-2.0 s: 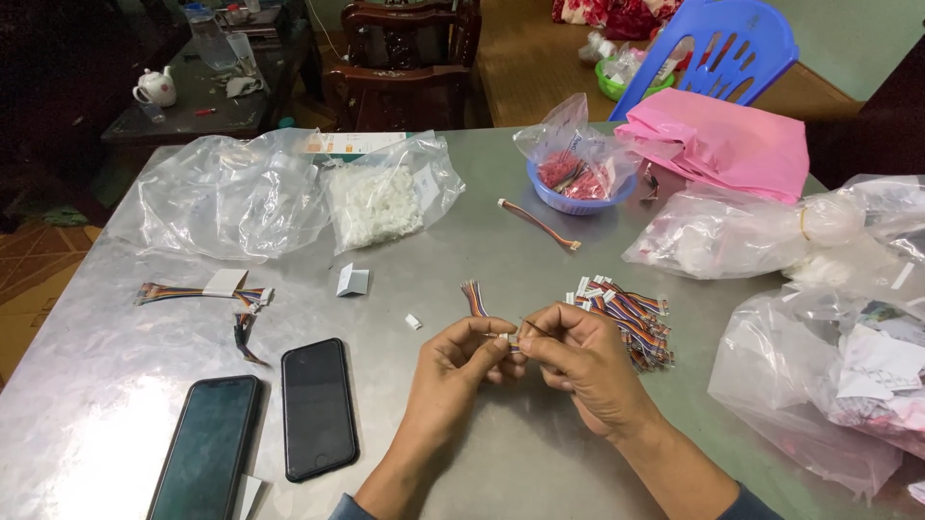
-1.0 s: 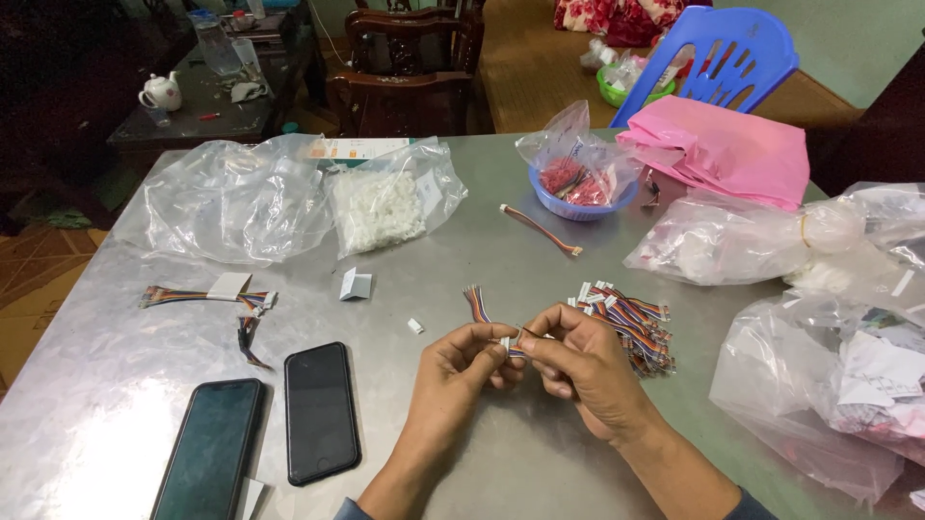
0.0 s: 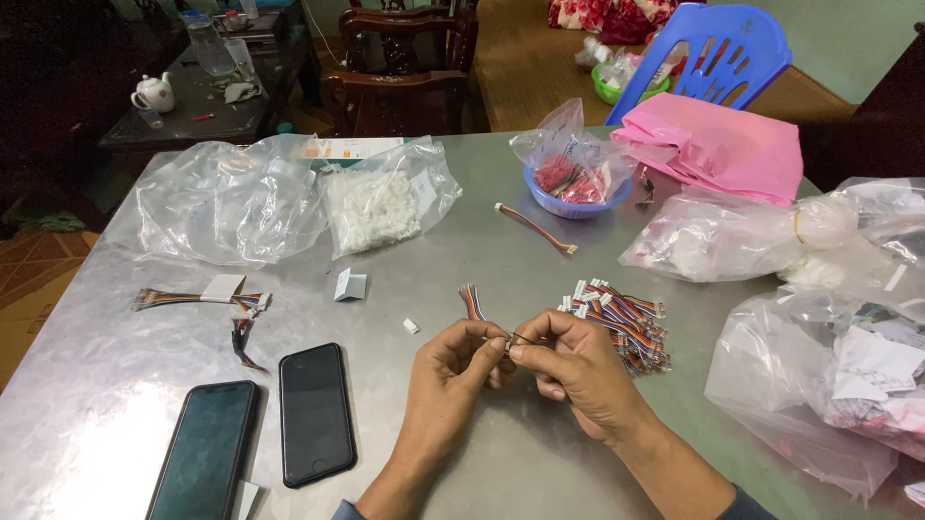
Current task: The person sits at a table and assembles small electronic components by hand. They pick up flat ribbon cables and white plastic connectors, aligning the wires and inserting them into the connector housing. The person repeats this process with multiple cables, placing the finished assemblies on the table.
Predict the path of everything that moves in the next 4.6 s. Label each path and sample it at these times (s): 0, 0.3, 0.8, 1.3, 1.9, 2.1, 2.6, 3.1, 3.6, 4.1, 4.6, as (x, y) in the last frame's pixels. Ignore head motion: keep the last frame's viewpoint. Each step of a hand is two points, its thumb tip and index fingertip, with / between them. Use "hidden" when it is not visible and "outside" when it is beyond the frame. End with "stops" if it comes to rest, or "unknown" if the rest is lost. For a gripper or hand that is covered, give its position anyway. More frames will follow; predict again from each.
multicolored ribbon cable: (526, 342) (523, 344) (520, 344) (520, 345) (520, 352) (518, 351) (516, 351) (589, 332) hidden hidden hidden
white plastic connector: (507, 345) (503, 344) (503, 343) (503, 344) (504, 344) (503, 344) (504, 344) (563, 314) hidden hidden hidden
multicolored ribbon cable: (473, 308) (473, 308) (473, 308) (473, 308) (473, 308) (473, 308) (473, 308) (473, 308) (472, 318) (498, 314) (511, 319)
left hand: (505, 340)/(510, 346) (501, 343)/(512, 334) (502, 344)/(515, 333) (504, 345)/(519, 339) (501, 343)/(515, 339) (500, 342)/(517, 338) (499, 345)/(517, 340) (429, 349)/(453, 316) (447, 359)/(452, 324) (498, 345)/(495, 350) (495, 339)/(497, 352)
right hand: (512, 351)/(524, 356) (522, 345)/(534, 353) (520, 347)/(530, 355) (513, 349)/(526, 354) (518, 340)/(531, 354) (520, 345)/(527, 356) (513, 344)/(522, 352) (575, 317)/(580, 322) (486, 340)/(491, 329) (507, 340)/(510, 335) (512, 338)/(525, 358)

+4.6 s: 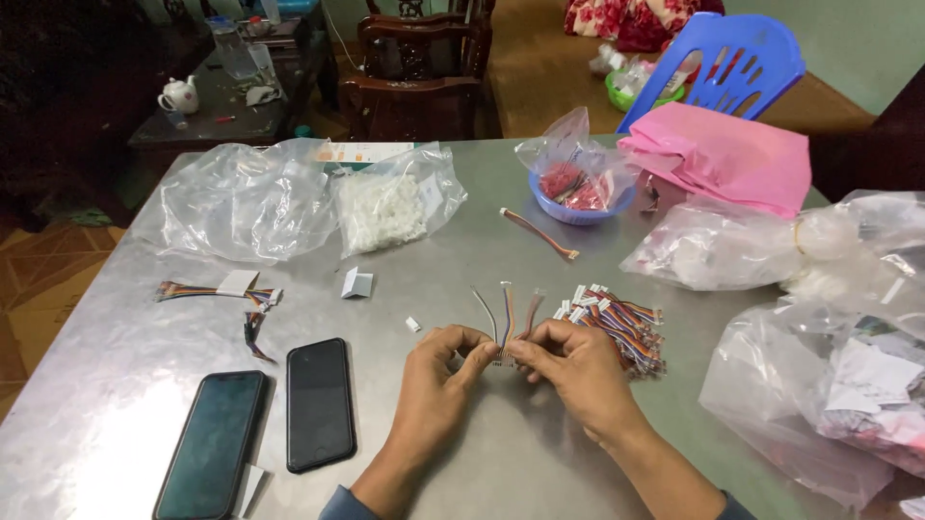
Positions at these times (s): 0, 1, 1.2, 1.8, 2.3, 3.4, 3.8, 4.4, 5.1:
multicolored ribbon cable: (507, 326) (539, 337) (537, 338) (521, 351) (523, 353) (527, 346) (523, 348) (519, 350) (521, 357)
white plastic connector: hidden hidden (483, 348) (487, 350) (490, 352) stops
left hand: (493, 346)/(495, 358) (469, 359)/(466, 361) (479, 354)/(482, 335) (483, 347)/(491, 340) (488, 351)/(496, 341) (498, 355)/(502, 358) (492, 359)/(503, 342) (497, 357)/(505, 349) (498, 354)/(501, 363)
right hand: (509, 345)/(521, 364) (521, 353)/(537, 358) (515, 352)/(523, 350) (505, 361)/(505, 362) (509, 363)/(508, 367) (507, 359)/(514, 359) (506, 367)/(517, 363) (503, 365)/(512, 367) (496, 372)/(507, 375)

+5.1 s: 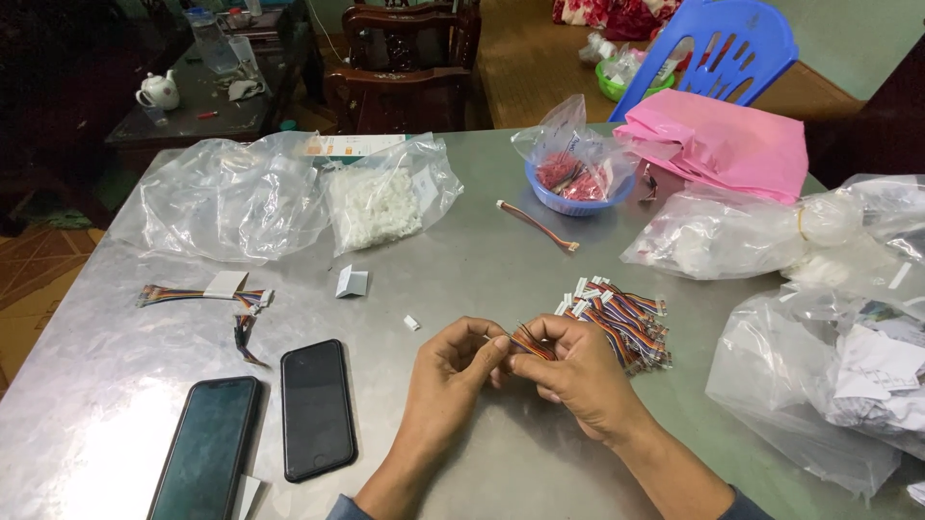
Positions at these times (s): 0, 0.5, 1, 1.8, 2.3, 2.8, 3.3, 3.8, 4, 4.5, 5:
left hand: (506, 340)/(509, 349) (498, 348)/(510, 328) (500, 346)/(510, 329) (506, 340)/(507, 343) (500, 347)/(509, 332) (502, 346)/(512, 332) (508, 340)/(510, 342) (502, 345)/(510, 334) (502, 346)/(512, 331) (502, 346)/(512, 332) (507, 339)/(508, 345)
right hand: (502, 359)/(514, 362) (521, 352)/(530, 348) (514, 356)/(525, 352) (511, 356)/(521, 359) (519, 354)/(530, 350) (514, 355)/(531, 357) (511, 356)/(525, 358) (523, 353)/(536, 353) (521, 352)/(535, 355) (515, 350)/(531, 356) (511, 355)/(524, 353)

